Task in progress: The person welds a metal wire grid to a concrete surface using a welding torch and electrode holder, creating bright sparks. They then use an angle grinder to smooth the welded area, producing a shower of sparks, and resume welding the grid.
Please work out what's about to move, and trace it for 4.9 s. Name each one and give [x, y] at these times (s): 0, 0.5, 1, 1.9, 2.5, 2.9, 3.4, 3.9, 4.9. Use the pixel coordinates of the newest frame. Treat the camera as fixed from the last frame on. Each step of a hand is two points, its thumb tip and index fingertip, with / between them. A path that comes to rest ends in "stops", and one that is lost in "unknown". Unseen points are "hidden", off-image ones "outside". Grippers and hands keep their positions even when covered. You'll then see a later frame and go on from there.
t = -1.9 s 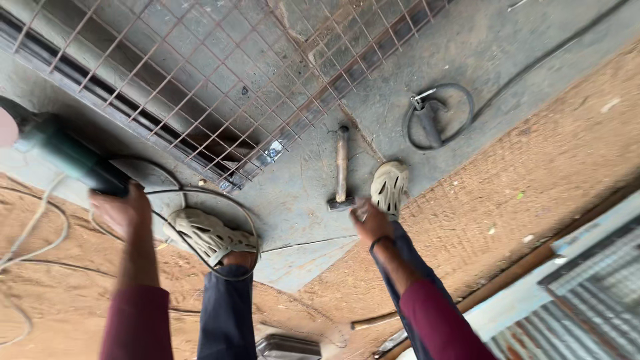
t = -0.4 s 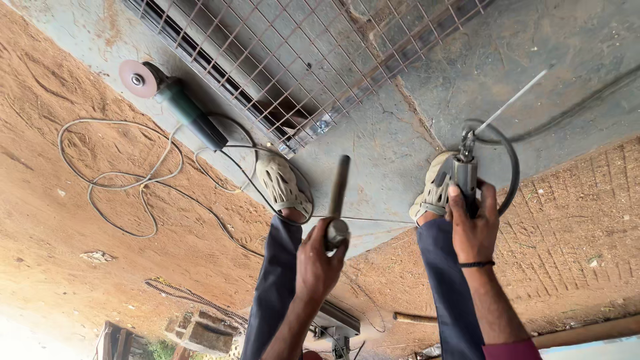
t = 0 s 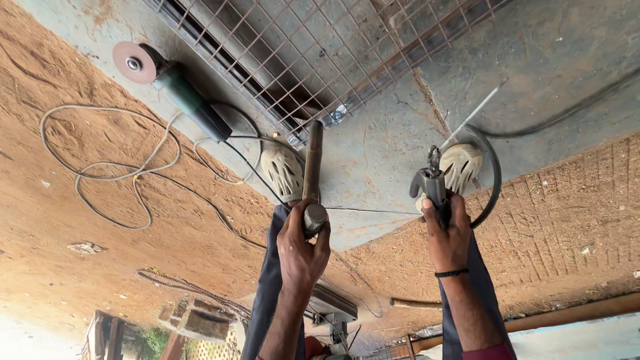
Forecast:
hammer with wooden handle: [313, 182] [319, 172] [317, 156] [324, 158] [330, 164] stops
black welding electrode holder: [433, 189] [418, 187] [393, 191] [379, 198] [375, 190] [367, 190] [382, 191] [381, 186] [377, 185]
left hand: [325, 221]/[314, 202] [331, 194]/[314, 175] [321, 180]/[311, 155] [319, 185]/[316, 155] [328, 196]/[325, 181] stops
right hand: [425, 203]/[439, 196] [413, 198]/[428, 181] [387, 203]/[399, 189] [356, 211]/[379, 191] [355, 202]/[375, 183] [347, 209]/[379, 177] [364, 202]/[378, 183] [363, 197]/[376, 179] [358, 196]/[376, 178]

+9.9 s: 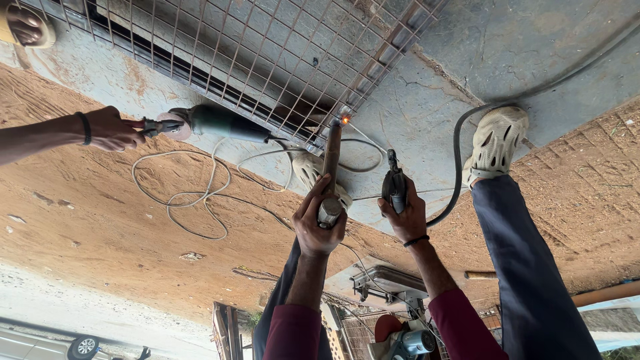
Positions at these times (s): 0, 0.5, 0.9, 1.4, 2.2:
right hand: [377, 199]/[395, 175] [382, 203]/[398, 180] [378, 202]/[398, 177] [384, 202]/[404, 179] [387, 201]/[410, 176]

